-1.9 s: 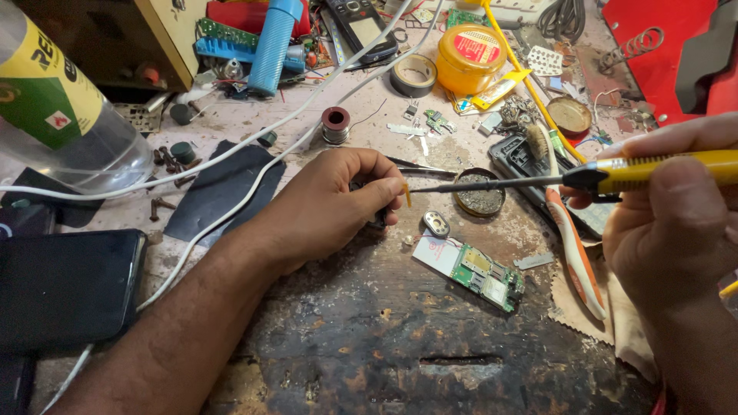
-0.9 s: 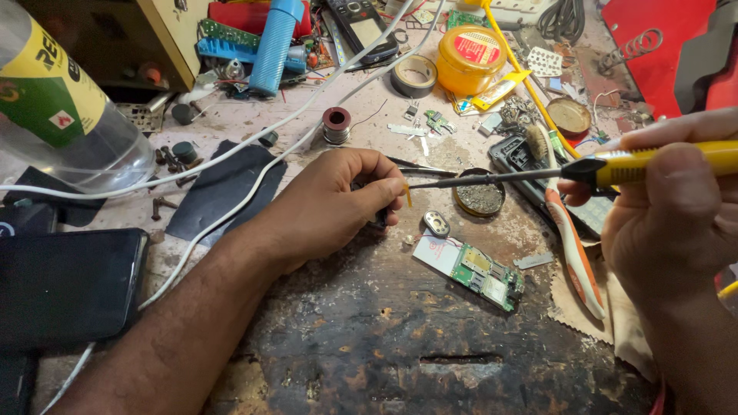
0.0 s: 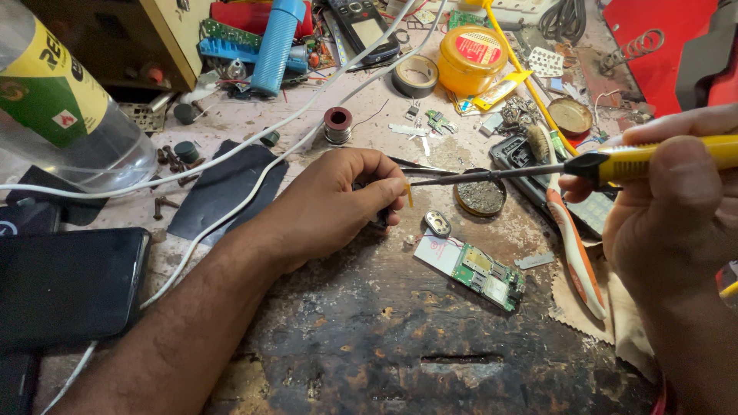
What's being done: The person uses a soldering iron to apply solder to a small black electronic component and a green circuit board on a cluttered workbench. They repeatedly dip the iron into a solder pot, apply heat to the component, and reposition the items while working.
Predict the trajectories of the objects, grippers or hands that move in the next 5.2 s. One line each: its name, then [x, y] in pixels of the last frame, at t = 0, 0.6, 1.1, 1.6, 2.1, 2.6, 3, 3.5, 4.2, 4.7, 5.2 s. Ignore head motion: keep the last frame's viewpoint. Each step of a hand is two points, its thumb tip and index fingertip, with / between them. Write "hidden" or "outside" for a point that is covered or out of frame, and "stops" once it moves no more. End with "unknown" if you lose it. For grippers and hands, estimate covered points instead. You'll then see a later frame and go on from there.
yellow soldering iron: [617, 165] [616, 165] [617, 169] [617, 170] [615, 172] [628, 172] [603, 174] [563, 189] [536, 197] [536, 195] [535, 192]
small black component with orange ribbon cable: [379, 202] [379, 202] [379, 202] [379, 201] [378, 201] [377, 201] [354, 195] [359, 204] stops
left hand: [401, 185]/[405, 201] [401, 184]/[405, 199] [399, 183]/[403, 199] [400, 182]/[403, 198] [401, 182]/[404, 200] [398, 181]/[402, 197] [368, 188]/[360, 195] [368, 209]/[360, 206] [364, 207]/[358, 211] stops
right hand: [680, 150]/[643, 154] [680, 148]/[648, 153] [680, 148]/[651, 159] [678, 151]/[649, 159] [675, 152]/[649, 162] [684, 150]/[649, 162] [656, 148]/[628, 169] [610, 164]/[584, 179] [567, 180]/[550, 176] stops

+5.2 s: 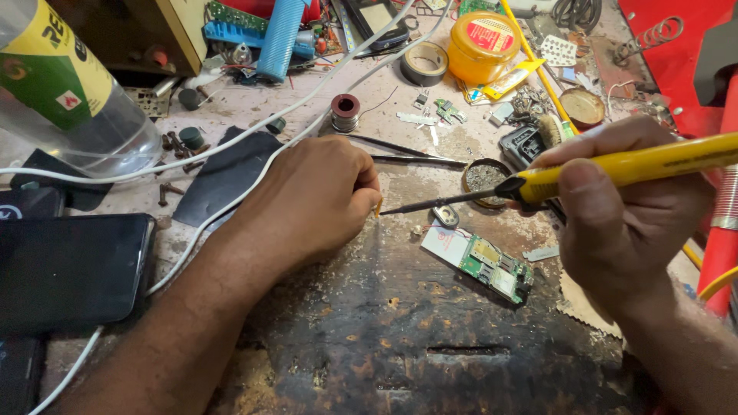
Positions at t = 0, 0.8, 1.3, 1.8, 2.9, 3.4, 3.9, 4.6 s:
yellow soldering iron: [544, 183] [575, 177] [677, 142] [649, 139] [654, 145] [650, 149] [626, 153] [613, 169]
small black component with orange ribbon cable: [366, 197] [361, 185] [376, 181] [354, 165] [381, 205] [370, 200] [375, 197] [379, 201]
left hand: [367, 197]/[360, 206] [376, 185]/[367, 188] [392, 194]/[385, 185] [375, 152]/[363, 146] [403, 225]/[396, 205] [387, 202]/[386, 204] [396, 205]/[386, 210] [400, 203]/[391, 211]
right hand: [581, 168]/[561, 168] [621, 150]/[595, 167] outside/[694, 129] [691, 112]/[683, 116] [722, 126]/[667, 142] [718, 124]/[660, 144] [685, 137]/[647, 149] [673, 147]/[642, 155]

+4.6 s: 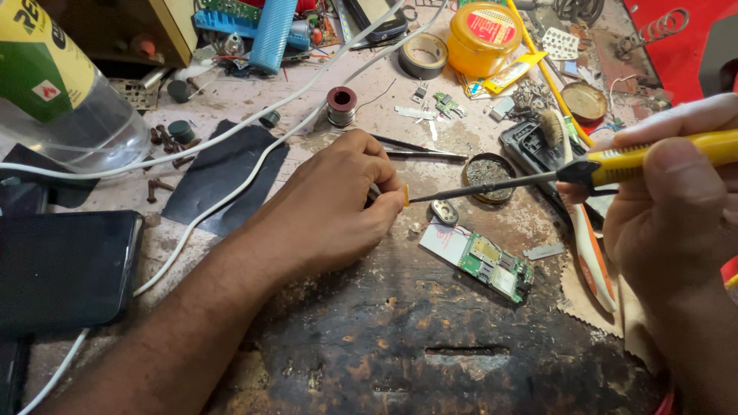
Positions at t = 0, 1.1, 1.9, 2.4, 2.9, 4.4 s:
yellow soldering iron: [615, 165] [607, 164] [607, 161] [608, 156] [609, 153] [629, 152]
right hand: [677, 143]/[645, 151] [668, 136]/[638, 152] [666, 133]/[634, 149] [665, 133]/[639, 145] [668, 132]/[639, 144] [693, 129]/[652, 143]

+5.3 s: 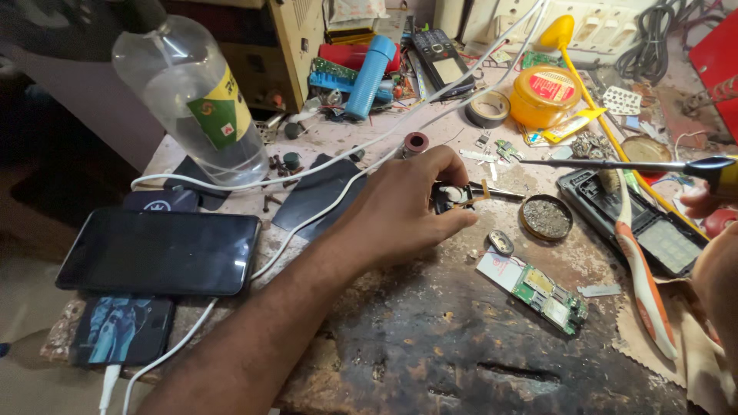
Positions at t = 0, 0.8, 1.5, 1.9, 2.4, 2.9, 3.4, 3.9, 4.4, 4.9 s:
yellow soldering iron: [726, 175] [727, 153] [725, 146] [725, 148] [724, 152] [717, 149] [674, 193] [594, 239] [573, 231] [564, 240]
small black component with orange ribbon cable: [452, 198] [461, 189] [465, 187] [471, 196] [474, 204] [473, 213] [473, 210] [454, 231] [452, 256] [448, 259]
green phone circuit board: [533, 290] [533, 290] [533, 290] [533, 290] [533, 290] [533, 290] [533, 290] [521, 281] [510, 283] [505, 284]
left hand: [469, 221]/[454, 185] [490, 208]/[455, 183] [488, 203]/[466, 185] [486, 217]/[472, 190] [490, 225]/[478, 199] [488, 235]/[483, 206] [487, 230]/[485, 202] [467, 259]/[471, 231] [460, 285]/[480, 267] [446, 290]/[464, 260]
right hand: [736, 203]/[713, 198] [723, 188]/[709, 181] [715, 183]/[708, 176] [710, 188]/[706, 179] [705, 195]/[706, 184] [685, 201]/[688, 187] [567, 267]/[637, 202] [518, 315]/[559, 251] [503, 312]/[543, 244] [496, 323]/[537, 262]

